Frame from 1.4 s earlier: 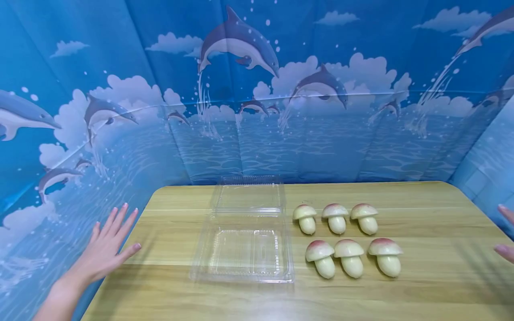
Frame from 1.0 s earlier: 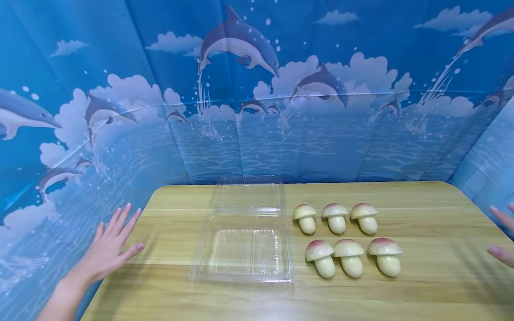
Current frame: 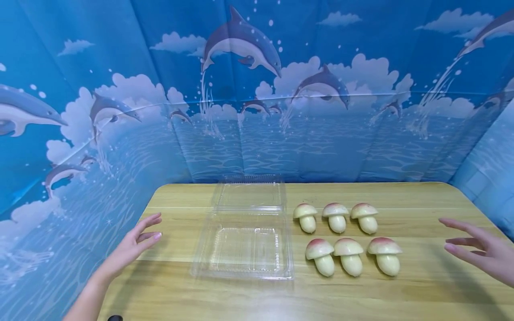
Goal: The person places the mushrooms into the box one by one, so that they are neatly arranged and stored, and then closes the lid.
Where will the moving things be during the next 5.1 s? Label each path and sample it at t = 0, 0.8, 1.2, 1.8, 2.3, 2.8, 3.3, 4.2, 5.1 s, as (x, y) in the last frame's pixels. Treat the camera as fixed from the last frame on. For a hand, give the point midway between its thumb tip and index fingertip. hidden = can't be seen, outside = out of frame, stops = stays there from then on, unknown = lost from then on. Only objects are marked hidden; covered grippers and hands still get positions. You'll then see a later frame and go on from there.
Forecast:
cream mushroom with reddish cap: (385, 255) (385, 255) (385, 255) (385, 255) (384, 255) (383, 254) (384, 253) (388, 247) (368, 239)
left hand: (168, 224) (198, 236) (206, 237) (210, 239) stops
right hand: (448, 230) (410, 246) (403, 249) (398, 248) (393, 246) (392, 246) (394, 246) (398, 239) (379, 230)

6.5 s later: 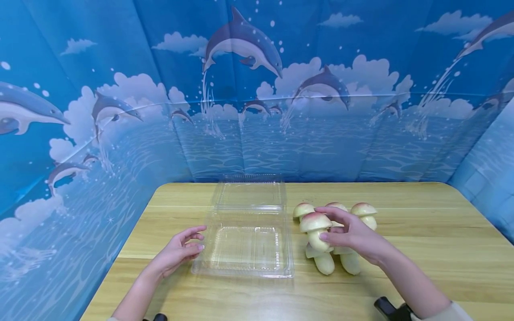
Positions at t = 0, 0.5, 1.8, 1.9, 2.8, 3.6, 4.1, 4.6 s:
cream mushroom with reddish cap: (317, 231) (301, 229) (254, 235) (250, 235) (232, 238) (229, 233) stops
right hand: (325, 222) (309, 220) (260, 227) (258, 228) (239, 233) (237, 229) stops

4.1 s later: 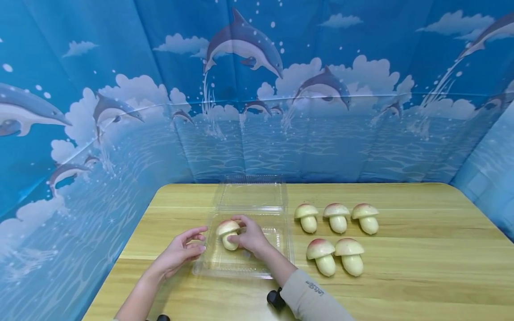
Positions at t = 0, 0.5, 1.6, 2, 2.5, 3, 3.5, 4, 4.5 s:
right hand: (237, 229) (236, 228) (248, 222) (255, 222) (267, 225) (284, 225) (313, 221) (352, 224) (373, 240)

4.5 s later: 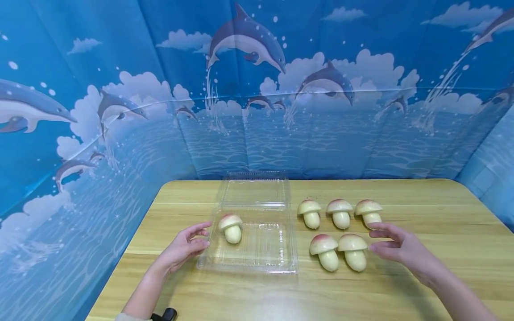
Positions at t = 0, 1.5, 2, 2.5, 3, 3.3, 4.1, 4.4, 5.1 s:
cream mushroom with pale pink cap: (353, 251) (353, 252) (353, 252) (353, 251) (356, 245) (356, 236) (320, 225) (304, 224) (278, 226)
right hand: (376, 235) (363, 245) (362, 245) (363, 244) (365, 239) (365, 229) (330, 219) (314, 218) (287, 219)

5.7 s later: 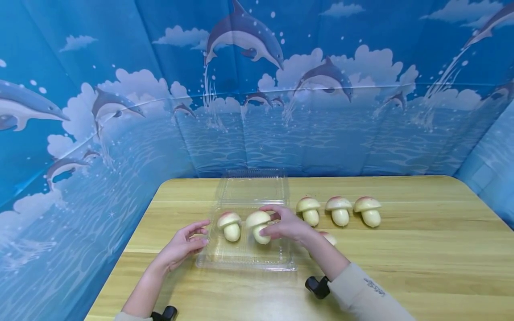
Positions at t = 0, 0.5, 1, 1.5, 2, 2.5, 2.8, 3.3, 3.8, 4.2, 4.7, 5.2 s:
right hand: (268, 221) (263, 224) (261, 226) (261, 224) (260, 223) (260, 223) (259, 222) (260, 222) (263, 222) (267, 217) (289, 208) (330, 211)

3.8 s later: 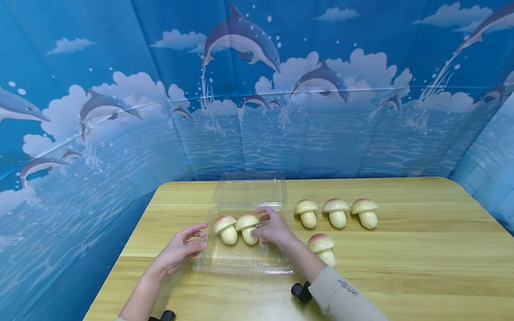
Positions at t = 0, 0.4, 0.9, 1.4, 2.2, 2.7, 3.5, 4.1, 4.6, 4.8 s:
cream mushroom with reddish cap: (323, 250) (323, 250) (323, 250) (323, 250) (323, 250) (323, 250) (317, 247) (313, 246) stops
right hand: (261, 224) (265, 219) (287, 209) (327, 213) (341, 238) (335, 244) (329, 243) (325, 242) stops

